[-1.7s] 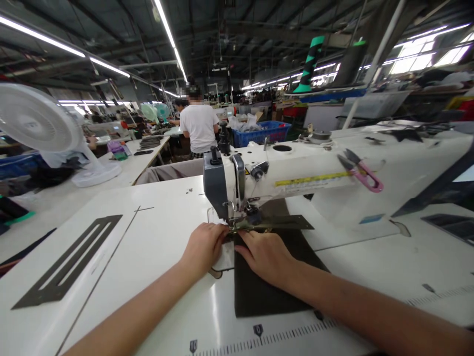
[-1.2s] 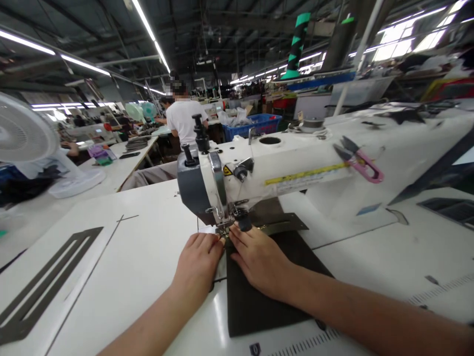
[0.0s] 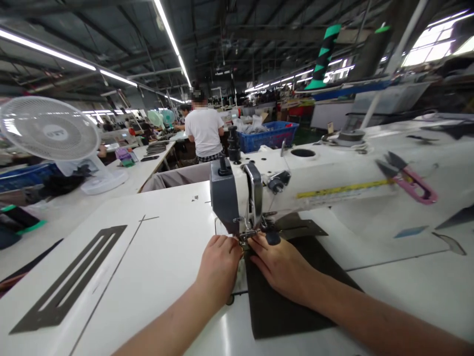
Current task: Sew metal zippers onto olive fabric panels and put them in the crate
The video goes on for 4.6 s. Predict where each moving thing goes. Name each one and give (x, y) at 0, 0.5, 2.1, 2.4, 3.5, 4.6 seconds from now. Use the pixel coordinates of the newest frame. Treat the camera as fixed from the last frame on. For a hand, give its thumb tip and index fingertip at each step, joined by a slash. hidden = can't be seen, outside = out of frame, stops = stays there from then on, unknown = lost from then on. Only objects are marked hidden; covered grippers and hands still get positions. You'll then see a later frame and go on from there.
olive fabric panel with zipper and slotted trim: (290, 257) (284, 286) (299, 315) (296, 292) (286, 297) (294, 293)
left hand: (240, 251)/(241, 255) (245, 307)/(253, 313) (254, 336)/(257, 353) (246, 286)/(256, 278) (236, 273)/(246, 267) (242, 271)/(254, 261)
right hand: (254, 254)/(245, 246) (324, 328)/(298, 307) unknown

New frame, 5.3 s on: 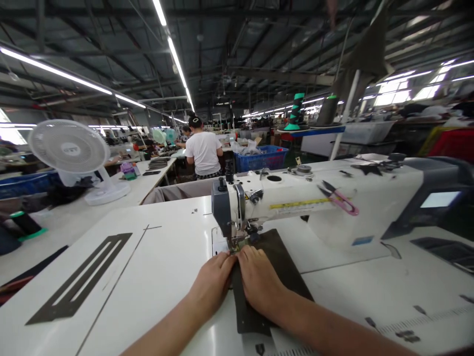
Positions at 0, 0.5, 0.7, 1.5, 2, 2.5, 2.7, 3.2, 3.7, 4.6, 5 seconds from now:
olive fabric panel with zipper and slotted trim: (270, 275) (272, 276) (273, 276) (273, 270) (265, 256) (264, 248) (261, 251) (262, 247) (265, 248) (263, 241) (257, 236)
left hand: (231, 271)/(242, 262) (240, 292)/(248, 288) (238, 295)/(249, 285) (240, 288)/(249, 284) (236, 264)/(245, 263) (228, 276)/(241, 258) (227, 277)/(240, 260) (228, 277)/(244, 258) (230, 277)/(244, 260) (236, 263)/(243, 262) (234, 262)/(232, 256)
right hand: (244, 268)/(238, 262) (262, 333)/(251, 314) (260, 332)/(247, 303) (261, 313)/(245, 304) (252, 285)/(240, 280) (248, 264)/(245, 256) (245, 246)/(246, 247) (242, 244)/(246, 246) (244, 241)/(247, 241) (248, 265)/(238, 257) (242, 252)/(242, 256)

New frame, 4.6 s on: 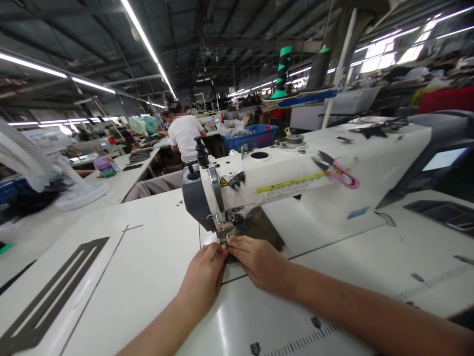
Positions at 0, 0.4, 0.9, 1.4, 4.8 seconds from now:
olive fabric panel with zipper and slotted trim: (252, 229) (246, 225) (248, 229) (248, 228) (272, 262)
left hand: (223, 259)/(232, 255) (222, 256)/(219, 251) (220, 256)/(223, 258) (218, 257)/(226, 257) (224, 266)/(229, 258)
right hand: (237, 258)/(225, 251) (230, 245)/(230, 249) (233, 255)/(227, 250) (234, 251)/(226, 246) (252, 225)/(258, 230)

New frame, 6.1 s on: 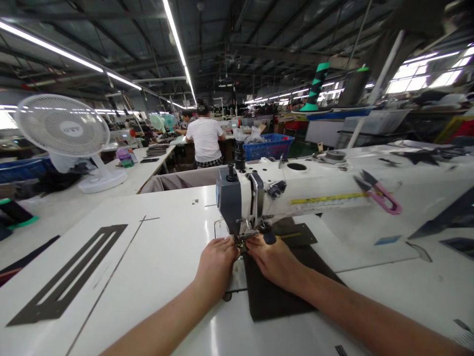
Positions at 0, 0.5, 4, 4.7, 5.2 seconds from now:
olive fabric panel with zipper: hidden hidden (395, 321) (304, 340) (354, 354)
olive slotted trim strip: (81, 272) (81, 272) (176, 305) (173, 317) (173, 317)
left hand: (238, 250)/(242, 255) (238, 250)/(243, 252) outside/(185, 319) (267, 328)/(269, 343) (288, 312)/(295, 323)
right hand: (252, 249)/(246, 253) (252, 249)/(246, 252) outside (308, 297)/(311, 304) (386, 299)/(371, 279)

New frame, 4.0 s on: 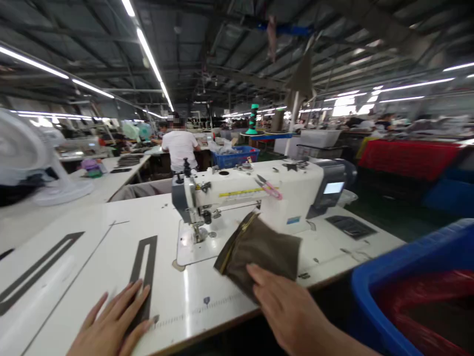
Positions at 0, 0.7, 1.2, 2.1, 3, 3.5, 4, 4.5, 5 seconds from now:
olive fabric panel with zipper: (259, 252) (227, 284) (236, 270) (225, 281) (227, 277) (225, 277) (221, 276) (226, 286) (228, 285)
olive slotted trim strip: (141, 280) (137, 281) (137, 281) (137, 281) (137, 281) (137, 281) (147, 331) (166, 311) (201, 296)
left hand: (146, 325)/(149, 291) (203, 279)/(204, 289) (208, 258)/(212, 263) (204, 316)/(200, 267) (213, 321)/(201, 256) outside/(181, 317) outside/(159, 307) (158, 281)/(172, 264) (189, 273)/(198, 267)
right hand: (268, 302)/(254, 291) (237, 261)/(237, 265) (254, 241)/(256, 236) (236, 240)/(237, 234) (240, 248)/(239, 238) (206, 271)/(199, 252) (203, 264)/(196, 250) (205, 276)/(199, 255) (212, 275)/(200, 256)

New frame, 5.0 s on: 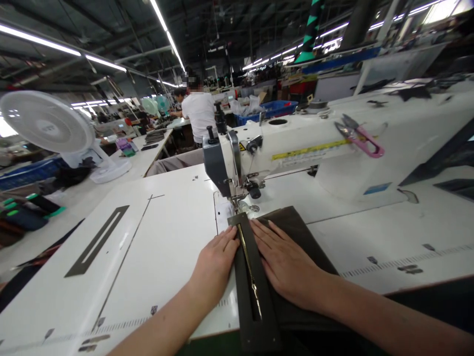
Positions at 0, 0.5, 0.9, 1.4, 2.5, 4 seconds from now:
olive fabric panel with zipper: (285, 269) (282, 255) (283, 257) (280, 240) (275, 232) (272, 220)
olive slotted trim strip: (250, 277) (246, 267) (247, 268) (252, 248) (248, 240) (244, 224)
left hand: (233, 250)/(241, 244) (233, 249)/(242, 237) (234, 248)/(242, 239) (238, 230)/(244, 223) (236, 223)/(244, 218) (246, 232)/(247, 228)
right hand: (260, 254)/(242, 232) (249, 249)/(238, 224) (253, 254)/(245, 225) (257, 237)/(242, 218) (254, 232)/(239, 213) (260, 256)/(247, 258)

